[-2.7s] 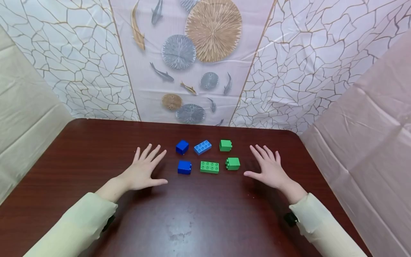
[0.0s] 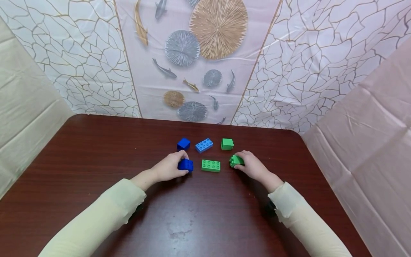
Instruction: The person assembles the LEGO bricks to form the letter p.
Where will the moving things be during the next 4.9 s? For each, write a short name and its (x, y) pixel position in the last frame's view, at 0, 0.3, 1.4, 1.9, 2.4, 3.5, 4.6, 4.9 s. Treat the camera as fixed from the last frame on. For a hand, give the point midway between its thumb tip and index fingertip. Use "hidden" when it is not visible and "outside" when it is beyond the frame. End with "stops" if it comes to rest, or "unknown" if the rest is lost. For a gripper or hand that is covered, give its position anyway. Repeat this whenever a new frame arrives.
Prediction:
dark blue square brick: (186, 165) (192, 170) (194, 183) (194, 183) (194, 183) (193, 183) (194, 187) (194, 187)
green square brick: (236, 161) (237, 161) (237, 162) (235, 161) (228, 156) (200, 170) (196, 175) (195, 175)
left hand: (193, 166) (196, 169) (198, 183) stops
right hand: (238, 160) (239, 161) (239, 161) (238, 160) (231, 157) (204, 169) (199, 175) (198, 175)

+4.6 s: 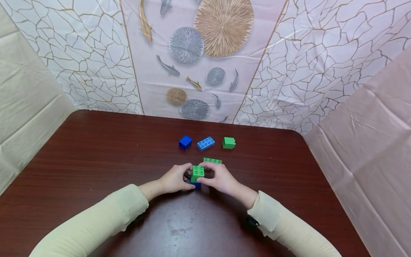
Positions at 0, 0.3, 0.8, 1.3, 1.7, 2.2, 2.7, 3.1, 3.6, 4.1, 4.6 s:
right hand: (201, 173) (200, 173) (201, 174) (196, 172) (195, 173) (200, 174) (201, 174) (201, 174) (201, 174) (212, 160) (215, 158)

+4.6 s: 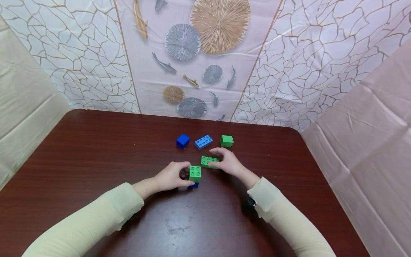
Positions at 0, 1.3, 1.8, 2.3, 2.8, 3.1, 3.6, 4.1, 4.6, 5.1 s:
long green brick: (210, 162) (212, 160) (216, 156) (216, 156) (211, 160) (207, 161) (203, 165) (202, 166) stops
right hand: (213, 156) (212, 159) (215, 155) (215, 155) (209, 158) (205, 160) (200, 165) stops

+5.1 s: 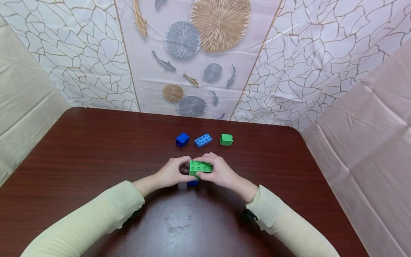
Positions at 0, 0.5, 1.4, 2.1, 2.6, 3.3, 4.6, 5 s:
right hand: (199, 167) (197, 165) (200, 165) (204, 168) (204, 167) (217, 162) (228, 141) (230, 140)

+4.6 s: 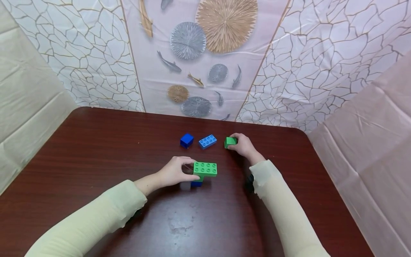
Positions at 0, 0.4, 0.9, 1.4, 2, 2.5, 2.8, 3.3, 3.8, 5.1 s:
green square brick: (231, 143) (232, 141) (233, 138) (230, 140) (224, 141) (215, 145) (210, 148) (203, 156) (201, 160) (201, 162)
right hand: (233, 142) (234, 141) (234, 138) (230, 141) (224, 142) (216, 146) (211, 149) (204, 157) (203, 161) (202, 160)

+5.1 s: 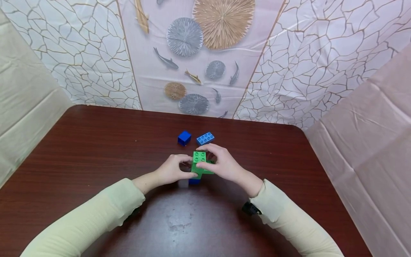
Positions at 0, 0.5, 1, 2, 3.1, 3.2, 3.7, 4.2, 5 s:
right hand: (200, 158) (198, 158) (198, 158) (203, 159) (204, 134) (204, 133) (194, 135) (190, 138) (188, 138)

